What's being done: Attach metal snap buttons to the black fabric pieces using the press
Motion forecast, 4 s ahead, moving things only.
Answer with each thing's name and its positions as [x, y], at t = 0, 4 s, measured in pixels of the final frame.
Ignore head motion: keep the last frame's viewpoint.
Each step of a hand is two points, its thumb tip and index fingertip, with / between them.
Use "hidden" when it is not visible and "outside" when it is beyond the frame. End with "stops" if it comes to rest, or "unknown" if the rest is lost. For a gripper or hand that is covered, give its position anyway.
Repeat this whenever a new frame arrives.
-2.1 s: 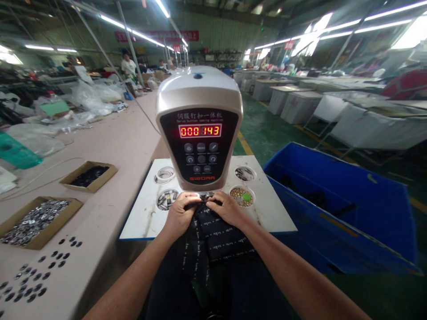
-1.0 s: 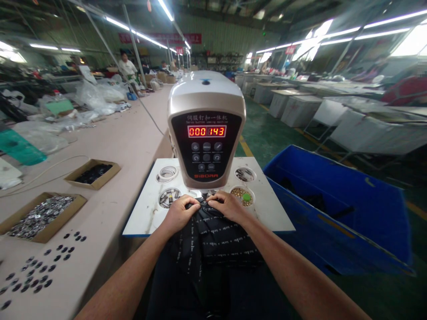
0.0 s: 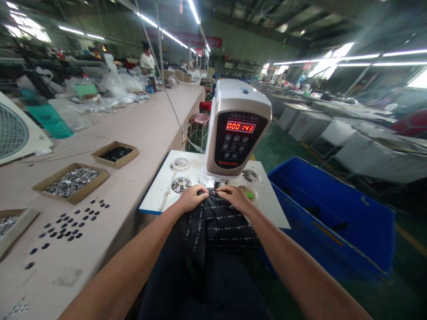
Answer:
black printed fabric piece: [215, 226] [158, 294]
right hand: [218, 193]/[216, 192] [193, 268]/[181, 250]

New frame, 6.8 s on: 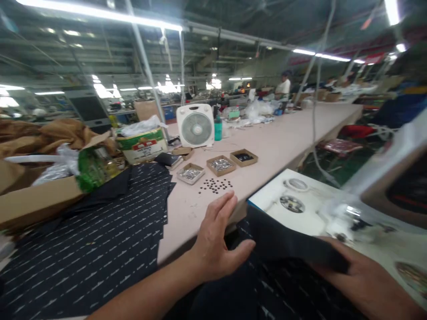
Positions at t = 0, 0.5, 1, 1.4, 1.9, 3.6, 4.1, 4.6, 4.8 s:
black printed fabric piece: [284, 267] [305, 315] [296, 290] [300, 305] [285, 298] [237, 247] [231, 248] [227, 250] [226, 251]
left hand: [248, 243]/[236, 197] [278, 240]/[283, 246] [295, 245]/[280, 236] [282, 242]/[295, 238] [279, 251]/[279, 250] unknown
right hand: [305, 256]/[299, 241] [319, 265]/[306, 256] [320, 250]/[314, 248] [301, 254]/[299, 252] [304, 254]/[296, 252] [232, 228]/[231, 229] [197, 209]/[197, 210] [215, 194]/[214, 192] [216, 192]/[215, 194]

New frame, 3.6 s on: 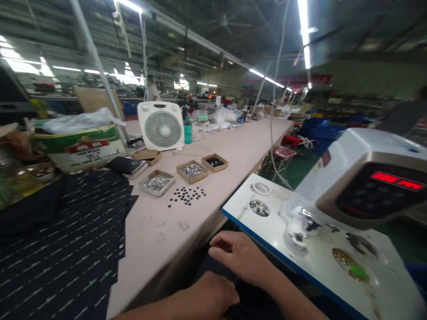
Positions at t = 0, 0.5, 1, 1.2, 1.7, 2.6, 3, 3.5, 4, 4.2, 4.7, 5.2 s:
black printed fabric piece: [220, 276] [211, 270] [205, 267] [204, 269] [213, 267] outside outside outside outside outside outside outside
black snap button cap: hidden hidden [194, 201] [194, 201] [196, 210] outside outside outside outside stops
right hand: [214, 251]/[212, 252] [170, 228]/[169, 228] [190, 205]/[190, 202] [191, 203]/[190, 204] [196, 210]/[195, 212] outside outside outside outside outside outside outside

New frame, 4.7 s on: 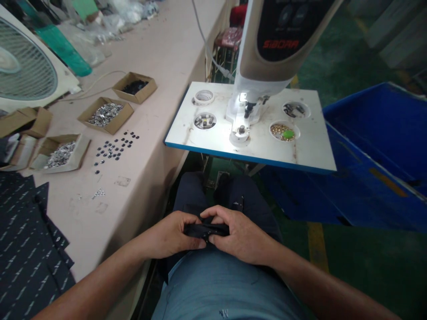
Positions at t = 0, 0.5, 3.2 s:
right hand: [213, 237]/[200, 219] [212, 235]/[202, 216] [97, 179]/[103, 182]

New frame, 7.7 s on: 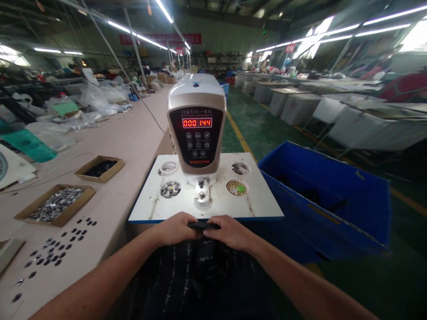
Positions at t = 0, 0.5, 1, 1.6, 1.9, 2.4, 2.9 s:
black printed fabric piece: [204, 262] [202, 240] [203, 229] [206, 219] stops
left hand: [198, 239]/[198, 240] [201, 218]/[202, 219] [200, 207]/[201, 207] [201, 195]/[201, 195] [201, 194]/[201, 195] [199, 195]/[196, 195] [199, 195]/[196, 195]
right hand: [205, 234]/[207, 237] [203, 205]/[203, 216] [206, 201]/[207, 204] [203, 189]/[202, 190] [203, 189]/[201, 188] [205, 188]/[205, 192] [206, 188]/[207, 189]

